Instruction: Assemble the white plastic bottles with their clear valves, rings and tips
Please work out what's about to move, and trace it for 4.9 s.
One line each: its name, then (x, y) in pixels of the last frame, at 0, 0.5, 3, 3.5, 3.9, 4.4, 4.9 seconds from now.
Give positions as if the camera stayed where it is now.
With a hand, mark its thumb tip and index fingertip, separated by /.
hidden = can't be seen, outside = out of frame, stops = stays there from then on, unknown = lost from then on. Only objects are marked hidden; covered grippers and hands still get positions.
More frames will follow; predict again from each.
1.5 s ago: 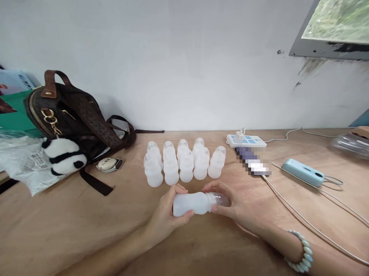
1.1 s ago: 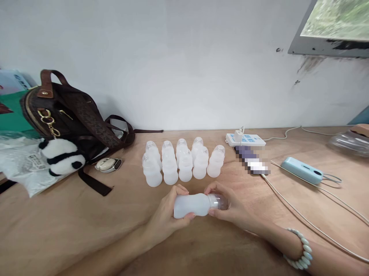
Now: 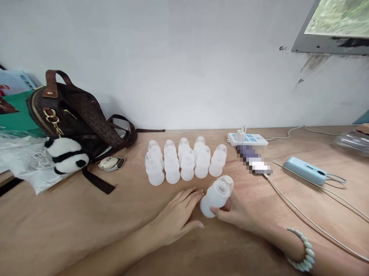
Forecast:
white plastic bottle: (215, 198) hidden hidden (216, 162) stops
clear dome cap: (225, 185) hidden hidden (220, 151) (218, 149) stops
left hand: (206, 227)/(206, 197) (203, 221)/(207, 205) (164, 181)/(160, 157) (163, 178)/(162, 156) (161, 181)/(153, 149) (161, 198)/(172, 195) (180, 188)/(189, 186)

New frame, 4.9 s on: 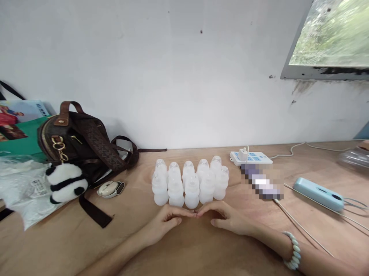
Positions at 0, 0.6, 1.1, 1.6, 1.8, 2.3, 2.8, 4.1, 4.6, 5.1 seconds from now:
left hand: (185, 220)/(195, 217) (187, 215)/(196, 208) (185, 211)/(194, 202) (182, 227)/(198, 219) (181, 228)/(199, 221) (180, 218)/(194, 215) (178, 223)/(196, 214) (183, 227)/(199, 218) (185, 226)/(197, 222) (166, 195)/(150, 188)
right hand: (209, 224)/(196, 219) (208, 221)/(194, 209) (207, 219)/(194, 207) (213, 229)/(195, 221) (211, 228)/(194, 222) (202, 225)/(192, 223) (205, 226)/(192, 222) (209, 224)/(195, 223) (207, 224)/(196, 226) (207, 223)/(196, 226)

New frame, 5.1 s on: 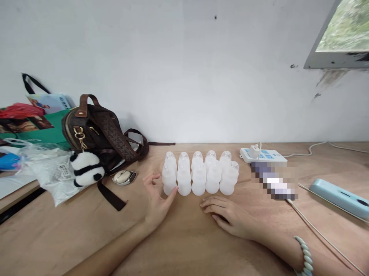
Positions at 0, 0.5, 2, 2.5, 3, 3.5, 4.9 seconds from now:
white plastic bottle: (170, 179) (167, 185) (197, 227) (197, 215) (198, 223) (198, 223) (167, 184)
clear dome cap: (168, 168) (166, 182) (237, 210) (249, 202) stops
clear screw ring: hidden hidden (214, 229) (211, 212) (212, 221) stops
clear pointed tip: hidden hidden (223, 227) (220, 208) (222, 221) (220, 219) (218, 221)
left hand: (175, 186)/(160, 178) (173, 189)/(164, 177) (206, 250)/(214, 219) (204, 231)/(205, 203) (206, 236)/(207, 215) (205, 236)/(204, 213) (167, 190)/(165, 187)
right hand: (214, 215)/(203, 217) (214, 214)/(205, 217) (231, 213)/(239, 212) (250, 204)/(252, 198) (208, 230)/(212, 223) (208, 227)/(209, 214) (217, 226)/(209, 218)

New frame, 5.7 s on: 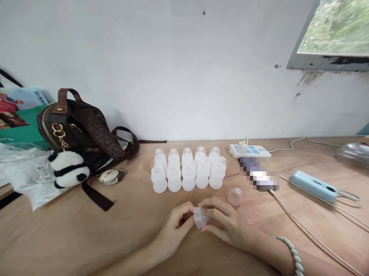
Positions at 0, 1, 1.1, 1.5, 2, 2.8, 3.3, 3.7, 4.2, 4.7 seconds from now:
clear screw ring: (199, 218) (199, 229) (200, 230) (204, 234) (209, 207) (212, 209) stops
clear pointed tip: (205, 219) (206, 229) (207, 230) (208, 225) (187, 220) (183, 217) stops
white plastic bottle: (160, 159) (160, 159) (160, 159) (160, 159) (160, 159) (160, 159) (157, 161) (163, 168) (190, 241) (155, 243)
clear dome cap: (159, 153) (159, 153) (159, 153) (159, 153) (159, 153) (159, 153) (154, 149) (173, 164) (220, 241) (289, 187)
clear screw ring: hidden hidden hidden hidden hidden hidden hidden hidden (206, 241) (171, 234)
left hand: (202, 217)/(200, 227) (207, 227)/(194, 234) (207, 230)/(191, 234) (204, 229)/(192, 236) (182, 220)/(180, 222) (177, 207)/(185, 197) (155, 151)/(163, 153) (160, 170)/(173, 161) (194, 262)/(191, 240) (165, 272)/(165, 244)
right hand: (204, 228)/(202, 218) (201, 233)/(200, 228) (201, 237)/(202, 230) (204, 252)/(205, 226) (212, 212)/(207, 204) (209, 213)/(209, 218) (211, 211)/(210, 218) (214, 210)/(209, 211) (213, 269)/(217, 240) (266, 195)/(270, 188)

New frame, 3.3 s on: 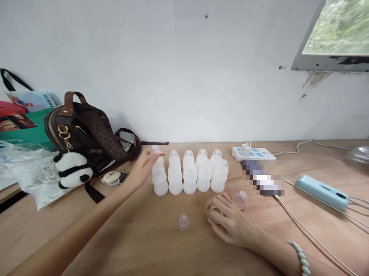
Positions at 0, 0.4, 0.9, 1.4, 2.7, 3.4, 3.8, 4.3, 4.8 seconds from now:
white plastic bottle: (158, 163) (163, 171) (191, 247) (154, 247) (159, 228) (165, 232) (169, 233) (187, 229) (185, 231)
clear dome cap: (156, 151) (174, 167) (221, 248) (295, 193) hidden (238, 195) stops
clear screw ring: hidden hidden (207, 247) (171, 239) (174, 217) (179, 228) (185, 228) (202, 225) (201, 226)
clear pointed tip: hidden hidden hidden (183, 233) (180, 212) (188, 225) (194, 225) (212, 223) (209, 223)
left hand: (156, 152)/(164, 155) (160, 173)/(174, 164) (195, 269)/(192, 246) outside/(165, 249) (170, 236)/(166, 212) (173, 244)/(170, 219) (179, 241)/(175, 217) (195, 243)/(191, 221) (192, 248)/(189, 226)
right hand: (213, 215)/(211, 223) (216, 214)/(211, 215) outside/(219, 246) (270, 200)/(275, 194) (270, 230)/(276, 235) (242, 174)/(247, 186) (226, 191)/(228, 199) (195, 229)/(202, 223) (198, 241)/(196, 216)

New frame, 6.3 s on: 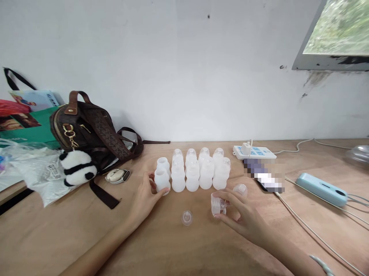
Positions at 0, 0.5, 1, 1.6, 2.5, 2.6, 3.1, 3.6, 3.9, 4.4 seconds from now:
clear screw ring: (216, 205) (218, 203) (218, 208) (218, 213) (220, 234) (221, 237) (269, 197) (229, 194) (225, 198) (225, 203)
clear pointed tip: (223, 205) (226, 206) (226, 208) (224, 211) (231, 236) (231, 239) (169, 210) (179, 207) (179, 211) (179, 220)
left hand: (167, 186)/(157, 177) (171, 191)/(172, 196) (219, 205)/(221, 211) (220, 209)/(216, 207) (223, 234)/(211, 218) (220, 237)/(208, 219) (170, 206)/(157, 204) (181, 202)/(182, 206) (172, 220)/(187, 204) (188, 235)/(193, 219)
right hand: (218, 210)/(213, 199) (221, 212)/(221, 205) (226, 217)/(222, 208) (230, 220)/(222, 216) (224, 240)/(218, 222) (224, 243)/(219, 224) (259, 202)/(259, 186) (237, 196)/(223, 189) (238, 202)/(219, 197) (236, 217)/(219, 214)

